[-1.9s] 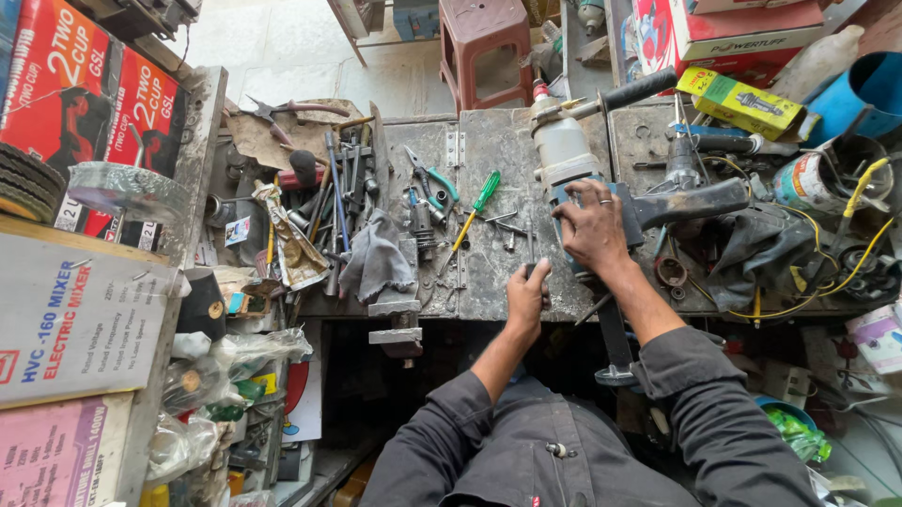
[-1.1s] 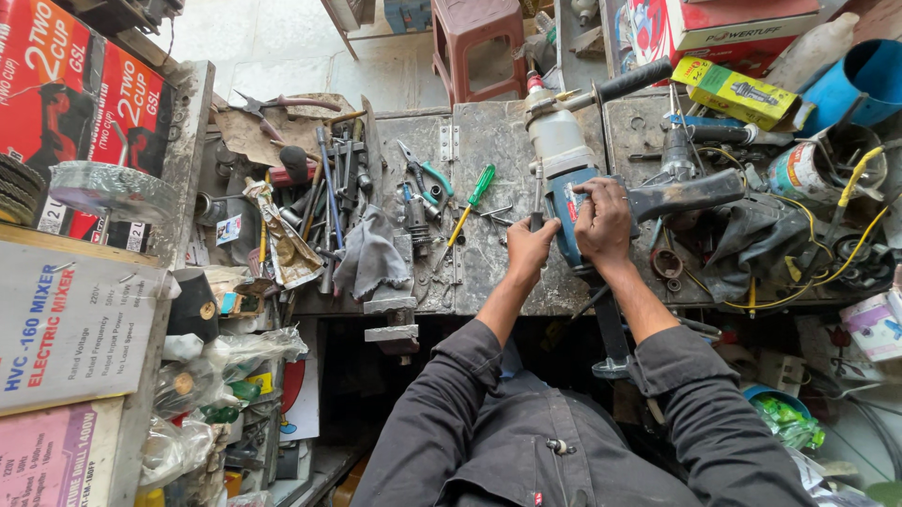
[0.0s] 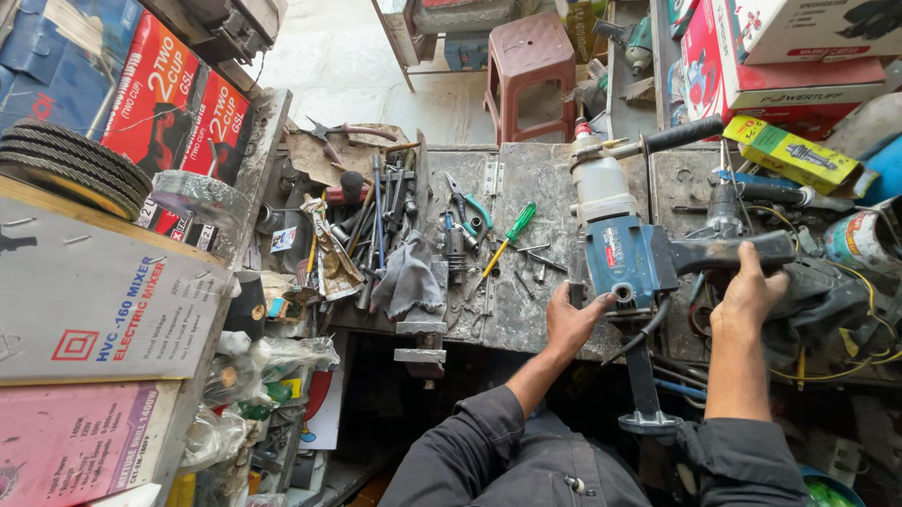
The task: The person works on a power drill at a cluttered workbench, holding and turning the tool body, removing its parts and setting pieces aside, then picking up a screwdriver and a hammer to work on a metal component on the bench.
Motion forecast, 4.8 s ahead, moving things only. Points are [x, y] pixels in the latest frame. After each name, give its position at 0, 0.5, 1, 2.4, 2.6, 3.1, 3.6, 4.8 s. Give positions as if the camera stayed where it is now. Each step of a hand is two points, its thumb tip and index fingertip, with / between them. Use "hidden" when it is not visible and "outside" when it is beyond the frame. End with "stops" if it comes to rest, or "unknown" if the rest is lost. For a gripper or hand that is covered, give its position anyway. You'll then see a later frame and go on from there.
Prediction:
large blue and silver power drill: [610, 225] [601, 227] [585, 225] [622, 218] [612, 221] [612, 223] [620, 223] [605, 222]
black-handled screwdriver: [575, 286] [567, 294] [557, 296] [523, 282] hidden hidden hidden hidden
L-shaped metal hex key: [533, 248] [533, 248] [533, 248] [533, 248] [533, 248] [533, 248] [536, 245] [568, 239]
left hand: [614, 297]/[589, 293] [599, 303]/[584, 297] [600, 308]/[575, 294] [525, 293]/[514, 279] [528, 302]/[523, 287] [522, 260]/[520, 238] [533, 247]/[526, 244] [568, 249]/[559, 239]
right hand: [750, 239]/[765, 239] [749, 213]/[756, 214] [710, 214]/[707, 214] [515, 256]/[533, 234] [494, 281]/[508, 256] [496, 298]/[508, 258] [504, 285]/[508, 262] [592, 252]/[580, 236]

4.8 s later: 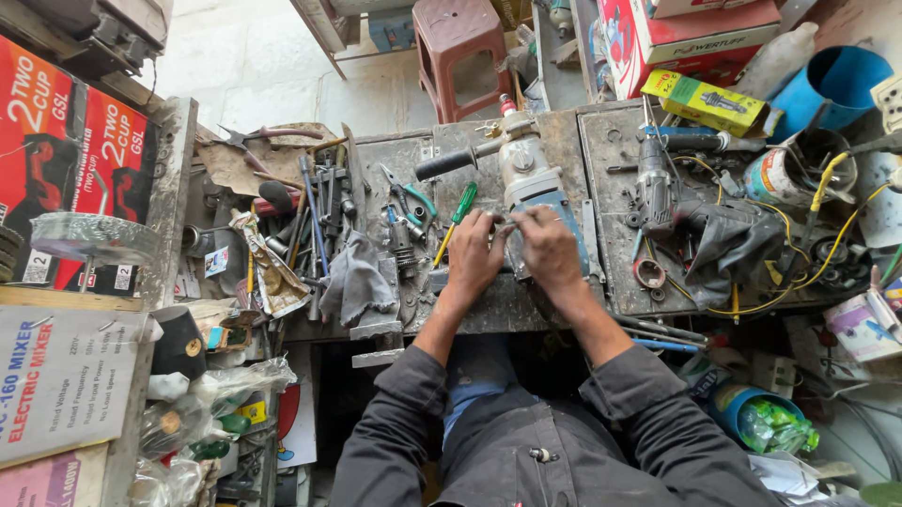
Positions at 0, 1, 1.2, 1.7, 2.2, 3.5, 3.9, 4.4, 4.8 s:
L-shaped metal hex key: [506, 218] [588, 209] [587, 206] [588, 205] [567, 202] hidden [546, 220] [582, 209] [587, 208]
left hand: [506, 229]/[495, 220] [538, 260]/[496, 214] [538, 259]/[496, 213] [552, 249]/[495, 213] [556, 235]/[500, 211] [542, 257]/[499, 211] [547, 259]/[500, 216] stops
right hand: [529, 229]/[515, 214] [573, 204]/[581, 202] [572, 204]/[580, 202] [565, 200]/[579, 199] [561, 196]/[573, 202] [508, 239]/[537, 173] [538, 228]/[540, 203] [584, 200]/[584, 201] [589, 198]/[587, 202]

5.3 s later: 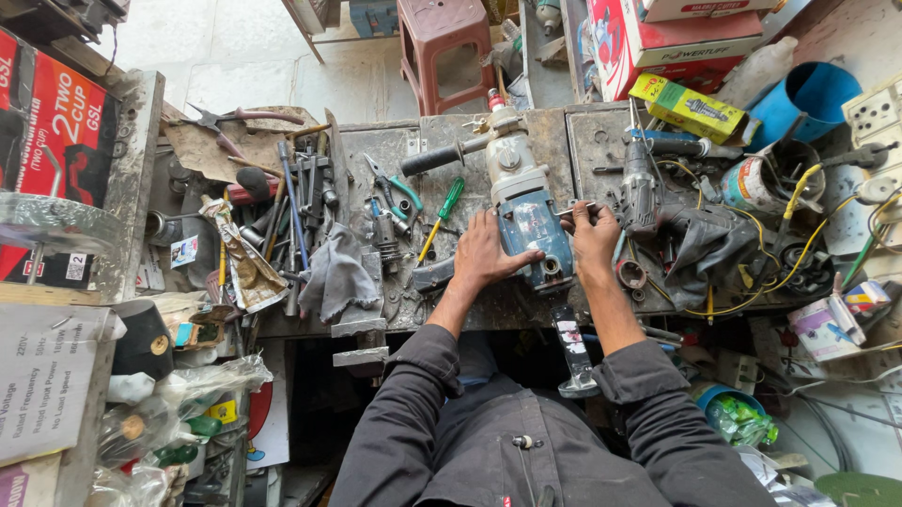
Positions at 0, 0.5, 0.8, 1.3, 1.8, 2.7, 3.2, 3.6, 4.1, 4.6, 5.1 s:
L-shaped metal hex key: [575, 210] [529, 208] [538, 214] [527, 210] [527, 212] [518, 221] [508, 228] [510, 226] [497, 224] [484, 221] [500, 230]
left hand: [542, 256]/[493, 219] [535, 250]/[491, 216] [534, 263]/[490, 221] [530, 262]/[486, 219] [527, 259]/[486, 217] [508, 231]/[491, 211] [503, 231]/[490, 211] [504, 234]/[491, 210] [506, 239]/[493, 219] [492, 233]/[472, 198] [490, 227]/[479, 199]
right hand: [578, 198]/[577, 203] [526, 215]/[522, 207] [535, 220]/[533, 211] [516, 216]/[526, 213] [516, 219]/[523, 217] [512, 217]/[526, 219] [503, 219]/[518, 213] [506, 221]/[512, 216] [498, 229]/[482, 194] [500, 232]/[483, 195] [509, 252]/[539, 189]

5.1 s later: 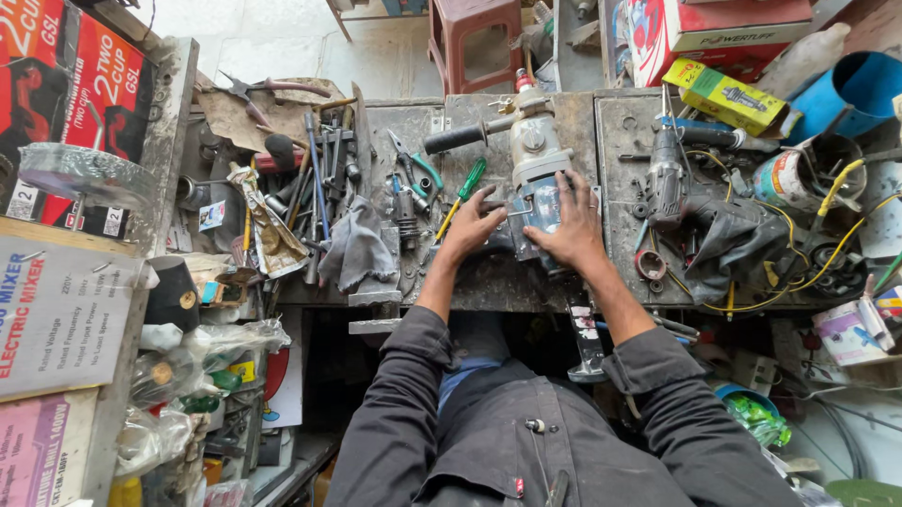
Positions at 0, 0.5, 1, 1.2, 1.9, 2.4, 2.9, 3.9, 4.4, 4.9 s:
black-handled screwdriver: hidden hidden hidden hidden hidden hidden [485, 317] [536, 253] stops
L-shaped metal hex key: [520, 211] [523, 213] [523, 224] [482, 213] [476, 218] stops
left hand: [510, 207]/[501, 179] [508, 217]/[504, 212] [496, 224]/[503, 221] [465, 215]/[470, 212] [483, 244]/[478, 248] [465, 290]/[466, 272] [476, 349]/[480, 328] [538, 282]/[535, 268] [552, 281]/[545, 275] [542, 272]/[555, 275]
right hand: [527, 233]/[562, 171] [549, 217]/[568, 175] [550, 217]/[568, 182] [550, 212]/[566, 180] [557, 205]/[565, 180] [557, 208]/[565, 180] [556, 210]/[566, 181] [538, 217]/[564, 181] [541, 214]/[563, 181] [562, 221]/[575, 200]

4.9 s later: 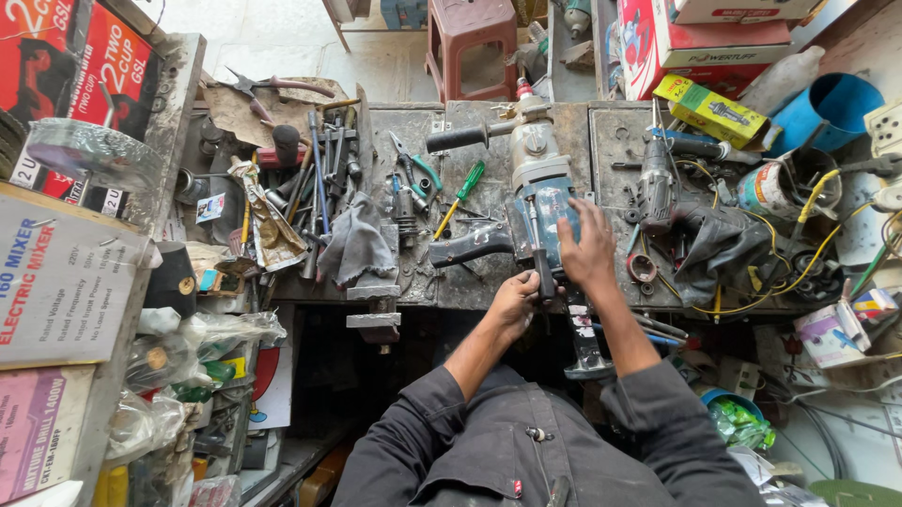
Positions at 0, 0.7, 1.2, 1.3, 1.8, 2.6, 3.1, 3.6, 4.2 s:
left hand: [539, 269]/[551, 273] [507, 284]/[504, 272] [482, 289]/[486, 278] [502, 281]/[506, 267] [550, 251]/[528, 251] stops
right hand: [560, 218]/[572, 199] [551, 286]/[539, 287] [541, 284]/[552, 287] [550, 278]/[545, 280] [541, 283]/[551, 281] [553, 283]/[533, 280] [554, 283]/[528, 285] [555, 285]/[529, 291] [559, 282]/[538, 284]

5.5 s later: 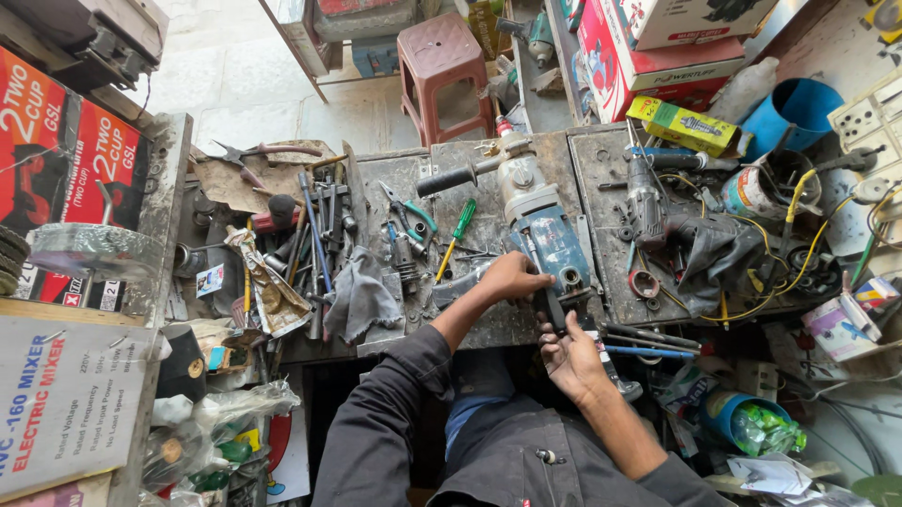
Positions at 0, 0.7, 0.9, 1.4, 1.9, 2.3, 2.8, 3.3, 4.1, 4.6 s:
right hand: [570, 310]/[543, 315] [560, 313]/[558, 306] [571, 315]/[554, 314] [571, 317]/[545, 321] [572, 313]/[547, 315] [579, 314]/[548, 317] [575, 315]/[551, 317] [575, 315]/[550, 315] [563, 318]/[559, 316] [546, 319]/[559, 309]

